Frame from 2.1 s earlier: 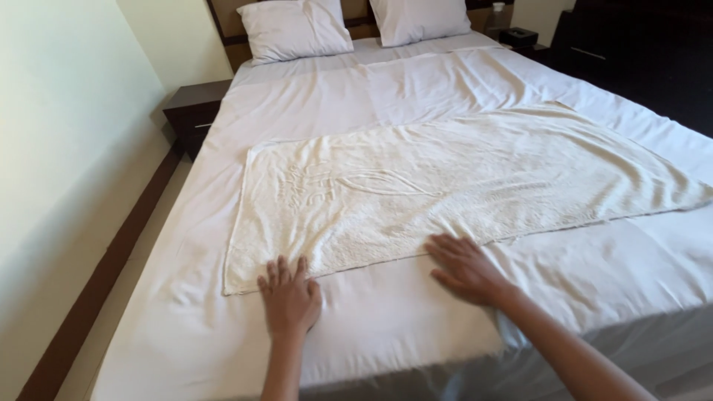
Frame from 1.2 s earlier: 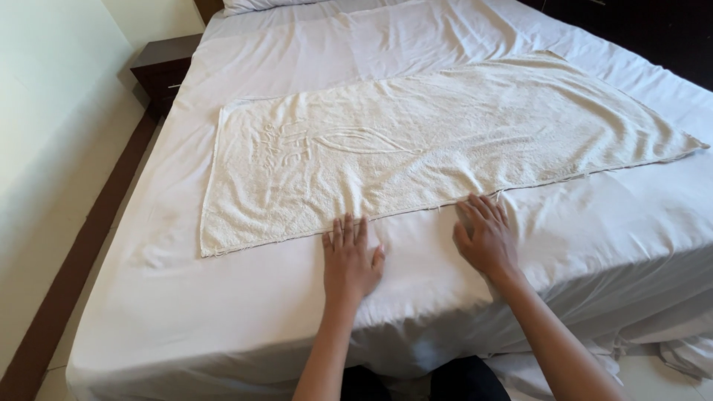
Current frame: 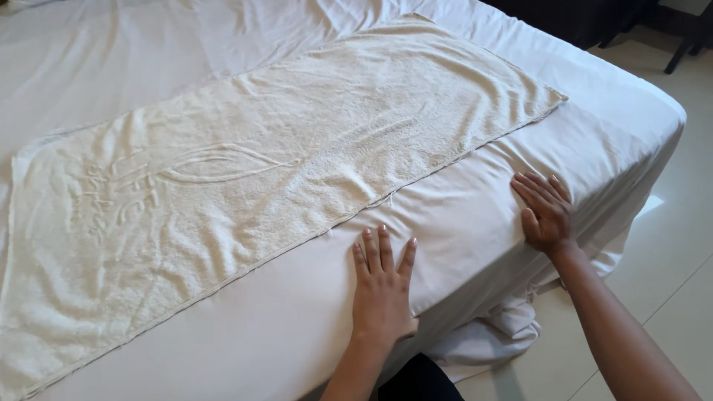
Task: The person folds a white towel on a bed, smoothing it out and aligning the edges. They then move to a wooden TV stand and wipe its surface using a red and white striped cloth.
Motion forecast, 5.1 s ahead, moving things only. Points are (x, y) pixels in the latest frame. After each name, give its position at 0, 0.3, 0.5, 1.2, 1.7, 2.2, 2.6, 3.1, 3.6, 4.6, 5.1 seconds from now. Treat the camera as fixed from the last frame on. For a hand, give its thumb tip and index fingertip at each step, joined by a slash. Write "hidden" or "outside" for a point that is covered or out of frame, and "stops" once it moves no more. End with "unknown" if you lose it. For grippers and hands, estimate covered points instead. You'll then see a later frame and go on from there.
left hand: (412, 321)/(409, 237) (411, 317)/(410, 234) (412, 321)/(392, 252) outside outside outside outside (229, 391)/(204, 350) (228, 359)/(197, 328) (213, 348)/(198, 316) (221, 346)/(192, 314)
right hand: (526, 203)/(513, 181) (527, 206)/(515, 185) (518, 201)/(511, 183) outside outside outside outside outside/(210, 394) (292, 342)/(277, 296) (329, 291)/(322, 263) (328, 292)/(321, 263)

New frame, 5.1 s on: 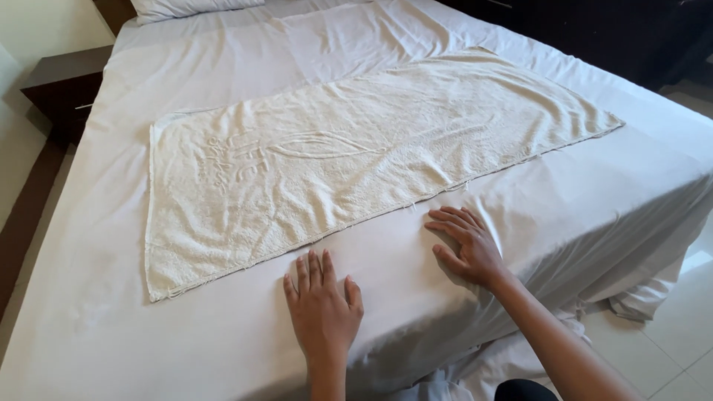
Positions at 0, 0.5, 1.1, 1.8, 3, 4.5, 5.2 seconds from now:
left hand: (347, 280)/(321, 253) (350, 277)/(326, 251) (351, 279)/(323, 261) (376, 284)/(326, 275) (374, 284)/(325, 275) (386, 266)/(344, 265) (557, 187)/(536, 155)
right hand: (436, 249)/(428, 226) (442, 251)/(433, 226) (444, 249)/(442, 233) (451, 233)/(443, 228) (451, 234)/(445, 228) (602, 198)/(590, 170) (590, 169)/(583, 159)

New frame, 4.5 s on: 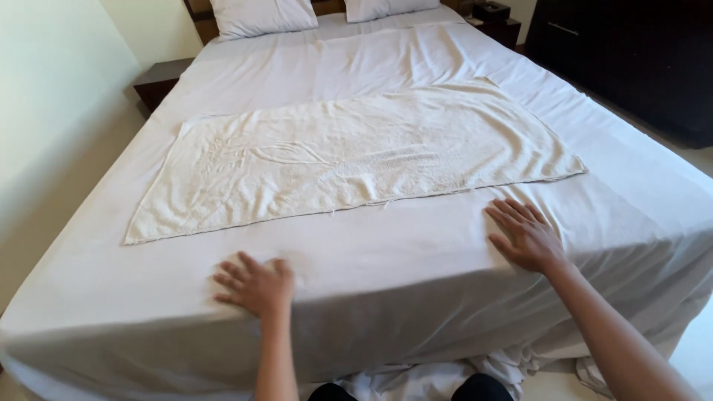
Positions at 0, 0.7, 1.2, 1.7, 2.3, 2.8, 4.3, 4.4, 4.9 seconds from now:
white towel: (345, 153) (345, 153) (339, 171) (325, 161) (333, 134) (332, 140) (349, 153) stops
left hand: (275, 261)/(241, 253) (441, 220)/(430, 188) (443, 144)/(429, 128) (448, 93)/(436, 80) (443, 92)/(431, 79) (442, 92)/(430, 79) (441, 226)/(431, 207) (442, 226)/(433, 205) (432, 220)/(416, 199)
right hand: (490, 239)/(489, 210) (488, 209)/(491, 199) (461, 149)/(463, 128) (452, 92)/(462, 80) (448, 95)/(457, 81) (446, 95)/(454, 81) (483, 209)/(480, 186) (485, 208)/(482, 186) (490, 205)/(488, 187)

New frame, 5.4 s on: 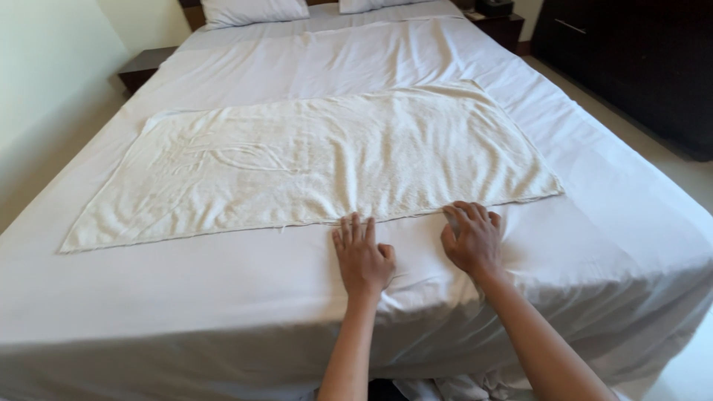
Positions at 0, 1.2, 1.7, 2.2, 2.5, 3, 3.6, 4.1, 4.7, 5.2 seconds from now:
left hand: (380, 244)/(368, 216) (503, 259)/(478, 219) (501, 264)/(488, 225) (342, 337)/(328, 276) (318, 334)/(291, 271) (314, 328)/(289, 269) (318, 302)/(286, 264) (258, 195)/(255, 185) outside unknown
right hand: (449, 229)/(450, 209) (556, 225)/(550, 218) (542, 227)/(552, 209) (483, 293)/(479, 251) (412, 321)/(409, 262) (409, 318)/(409, 257) (377, 275)/(388, 244) (295, 165)/(294, 134) outside unknown

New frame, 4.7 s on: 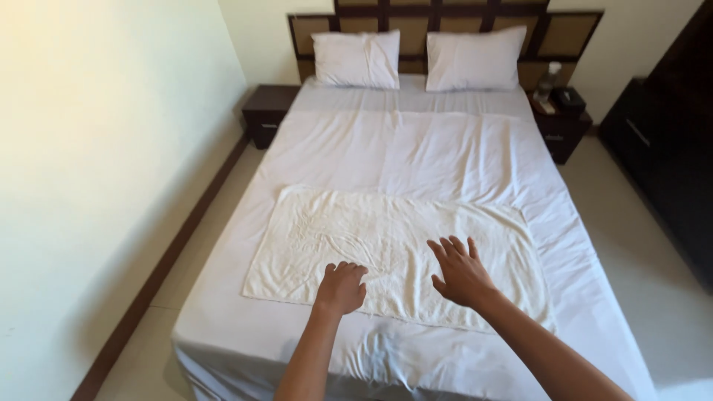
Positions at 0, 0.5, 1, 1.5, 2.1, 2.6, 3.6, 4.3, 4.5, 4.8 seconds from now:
left hand: (363, 286)/(364, 273) (361, 336)/(354, 302) (347, 361)/(338, 307) (432, 356)/(429, 299) (572, 340)/(556, 285) (704, 331)/(689, 279) outside outside outside outside
right hand: (435, 278)/(433, 241) (461, 327)/(451, 271) (489, 372)/(468, 310) (565, 391)/(552, 323) outside/(709, 294) outside outside outside outside outside

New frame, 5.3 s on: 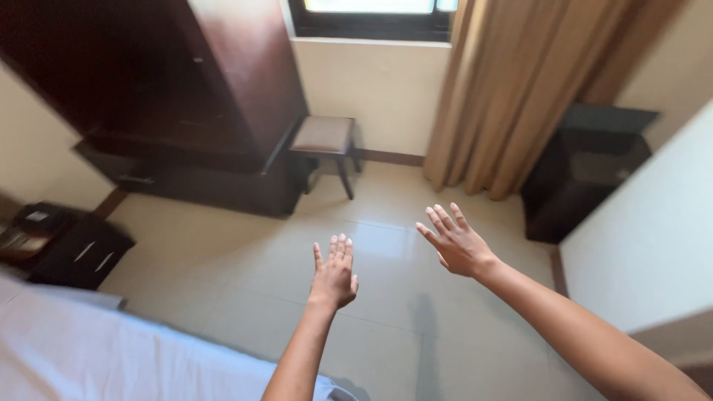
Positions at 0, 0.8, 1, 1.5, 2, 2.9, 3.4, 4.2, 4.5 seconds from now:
left hand: (353, 279)/(346, 241) (365, 323)/(375, 281) (371, 339)/(383, 296) (435, 342)/(442, 297) (473, 367)/(483, 323) outside outside outside outside
right hand: (441, 252)/(421, 223) (463, 375)/(453, 331) (472, 390)/(461, 347) (573, 391)/(554, 343) outside/(585, 385) outside outside outside outside

